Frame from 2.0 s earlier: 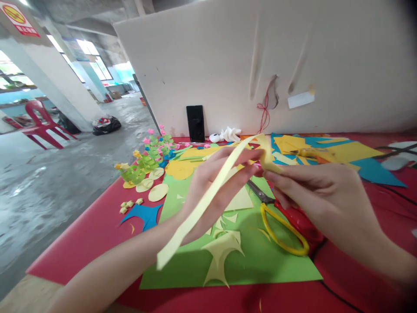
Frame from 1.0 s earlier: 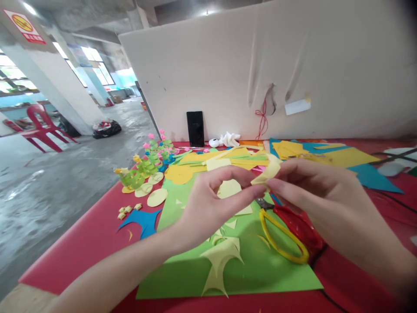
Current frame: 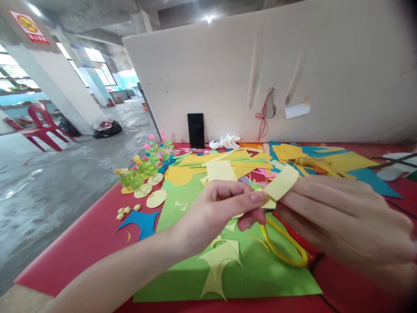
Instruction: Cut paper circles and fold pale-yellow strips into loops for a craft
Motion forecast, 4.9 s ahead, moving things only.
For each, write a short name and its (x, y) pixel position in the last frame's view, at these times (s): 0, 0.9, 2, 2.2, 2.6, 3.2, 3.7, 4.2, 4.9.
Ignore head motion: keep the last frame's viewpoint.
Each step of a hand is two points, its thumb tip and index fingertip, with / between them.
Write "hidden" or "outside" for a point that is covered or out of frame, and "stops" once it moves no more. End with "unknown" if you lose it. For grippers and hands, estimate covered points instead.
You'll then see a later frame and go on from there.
pale-yellow paper strip: (279, 185) (244, 165) (229, 168) (232, 169) (237, 170) (232, 171) (229, 169) (239, 165) (234, 161)
left hand: (267, 194)/(263, 226) (260, 188)/(259, 184) (258, 180)/(260, 178) (260, 182)/(261, 182) (263, 182)/(265, 189) (256, 183)/(259, 186) (263, 195)/(269, 191) (259, 185)/(256, 192) (258, 184)/(254, 181)
right hand: (274, 198)/(275, 214) (260, 198)/(264, 207) (265, 198)/(264, 178) (268, 195)/(269, 185) (275, 186)/(280, 185) (269, 196)/(273, 183) (273, 196)/(274, 204) (264, 191)/(270, 202) (264, 190)/(267, 206)

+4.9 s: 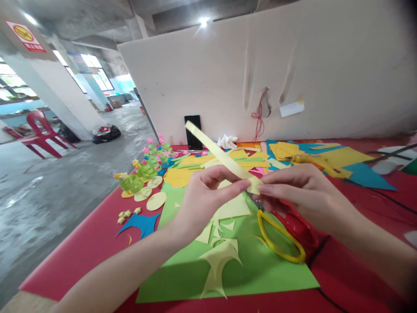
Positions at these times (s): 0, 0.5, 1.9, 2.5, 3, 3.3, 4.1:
pale-yellow paper strip: (228, 162) (252, 217) (261, 132) (268, 152) (279, 155) (284, 177) (231, 210)
left hand: (251, 183)/(248, 180) (248, 185)/(258, 179) (254, 186)/(250, 184) (258, 191)/(248, 166) (258, 191)/(254, 214) (257, 193)/(252, 219) (246, 196)/(238, 215)
right hand: (257, 188)/(259, 204) (258, 189)/(263, 203) (254, 185)/(259, 199) (254, 189)/(269, 209) (253, 183)/(267, 205) (251, 188)/(254, 205) (259, 201)/(259, 205)

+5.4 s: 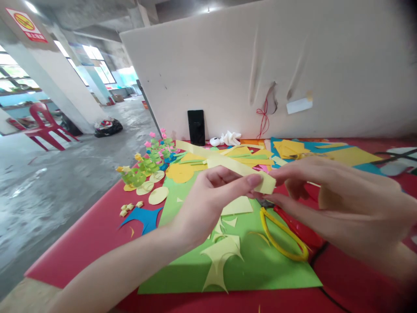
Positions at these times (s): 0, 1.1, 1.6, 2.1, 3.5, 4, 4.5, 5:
pale-yellow paper strip: (238, 168) (234, 168) (234, 170) (235, 171) (243, 167) (263, 205) (281, 209) (282, 153)
left hand: (260, 176)/(255, 187) (260, 178)/(265, 184) (260, 181)/(265, 186) (266, 185)/(269, 191) (261, 183)/(251, 188) (259, 186)/(272, 175) (254, 182)/(265, 181) (262, 185)/(260, 176)
right hand: (271, 188)/(272, 179) (272, 192)/(279, 187) (268, 192)/(280, 208) (266, 197)/(279, 214) (264, 186)/(269, 208) (265, 183)/(273, 207) (261, 178)/(274, 204) (261, 182)/(265, 186)

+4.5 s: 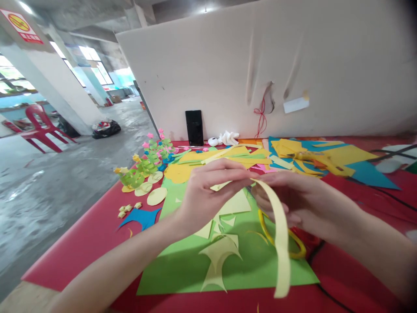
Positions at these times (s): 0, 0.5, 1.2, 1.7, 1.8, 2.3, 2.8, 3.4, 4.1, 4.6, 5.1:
pale-yellow paper strip: (276, 207) (277, 152) (277, 157) (268, 150) (267, 150) (237, 189) (247, 162) (238, 162) (268, 202) (262, 163) (264, 163)
left hand: (250, 181)/(261, 180) (258, 184)/(256, 175) (260, 186)/(256, 209) (245, 174)/(246, 206) (244, 172)/(247, 204) (248, 178)/(243, 197) (255, 177)/(263, 182) (250, 175)/(251, 189) (257, 191)/(270, 179) (253, 181)/(253, 178) (261, 185)/(258, 182)
right hand: (257, 177)/(270, 202) (257, 181)/(261, 185) (258, 177)/(258, 181) (259, 176)/(256, 183) (260, 177)/(256, 181) (259, 185)/(250, 189) (255, 189)/(258, 184) (252, 187)/(253, 199) (264, 186)/(281, 211) (262, 175)/(265, 197) (262, 180)/(270, 199)

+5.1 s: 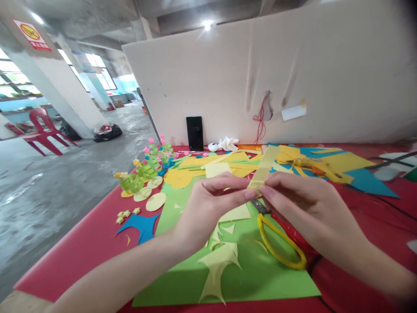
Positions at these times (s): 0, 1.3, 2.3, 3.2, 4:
pale-yellow paper strip: (262, 172) (261, 177) (257, 187) (249, 181) (274, 214)
left hand: (258, 194)/(256, 190) (254, 192)/(246, 225) (258, 195)/(261, 201) (250, 185)/(252, 200) (267, 204)/(265, 237)
right hand: (259, 188)/(267, 207) (263, 197)/(259, 203) (255, 205)/(262, 208) (252, 197)/(251, 210) (266, 207)/(276, 230)

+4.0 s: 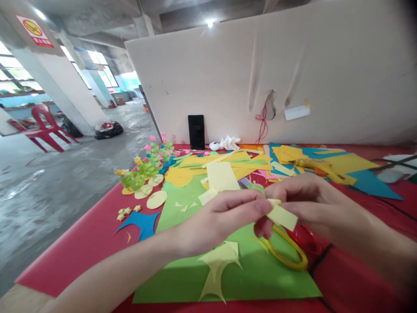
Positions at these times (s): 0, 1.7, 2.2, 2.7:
pale-yellow paper strip: (279, 214) (271, 207) (274, 211) (276, 211)
left hand: (273, 204)/(270, 238) (277, 212)/(280, 246) (277, 212)/(280, 248) (282, 216)/(284, 252)

